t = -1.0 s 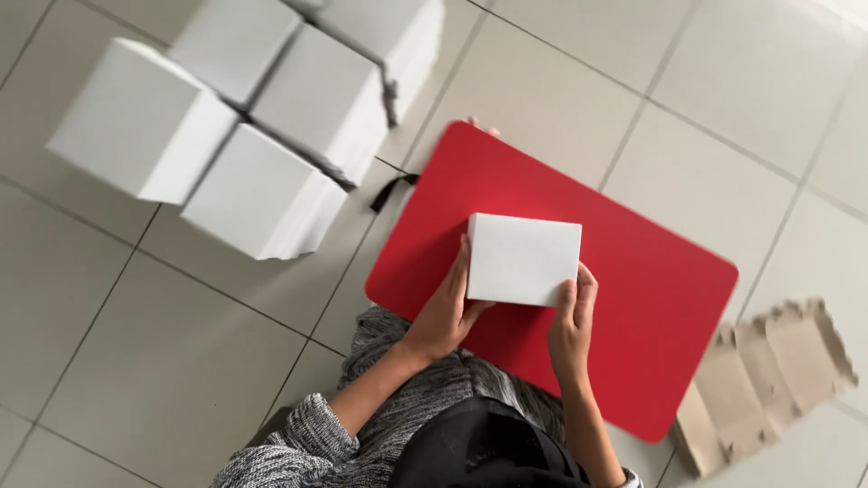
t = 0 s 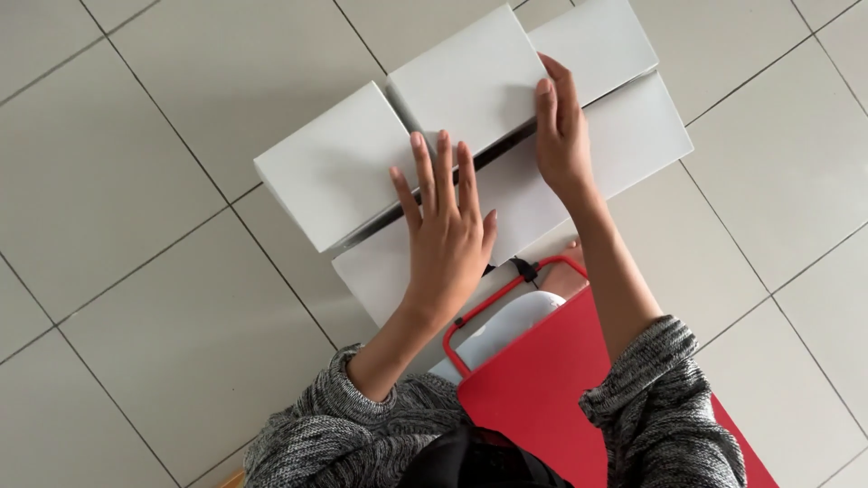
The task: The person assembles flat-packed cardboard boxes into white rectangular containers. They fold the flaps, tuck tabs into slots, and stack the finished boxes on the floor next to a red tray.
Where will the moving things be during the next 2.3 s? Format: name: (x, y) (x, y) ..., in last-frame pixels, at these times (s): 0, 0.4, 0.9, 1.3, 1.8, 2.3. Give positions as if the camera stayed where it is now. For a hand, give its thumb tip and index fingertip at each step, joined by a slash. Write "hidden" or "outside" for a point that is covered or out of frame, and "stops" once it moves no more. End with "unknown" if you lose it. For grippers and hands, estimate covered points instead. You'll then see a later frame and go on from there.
white cardboard box: (468, 84) (462, 100) (462, 100) (462, 100) hidden hidden
left hand: (490, 209)/(465, 142) (490, 233)/(474, 165) (291, 231)/(247, 192) (297, 314)/(239, 285) (446, 283)/(439, 237) (499, 177)/(506, 167)
right hand: (548, 81)/(539, 60) (567, 156)/(570, 123) (641, 287)/(647, 260) (494, 284)/(505, 247) (527, 243)/(538, 184) (545, 223)/(535, 185)

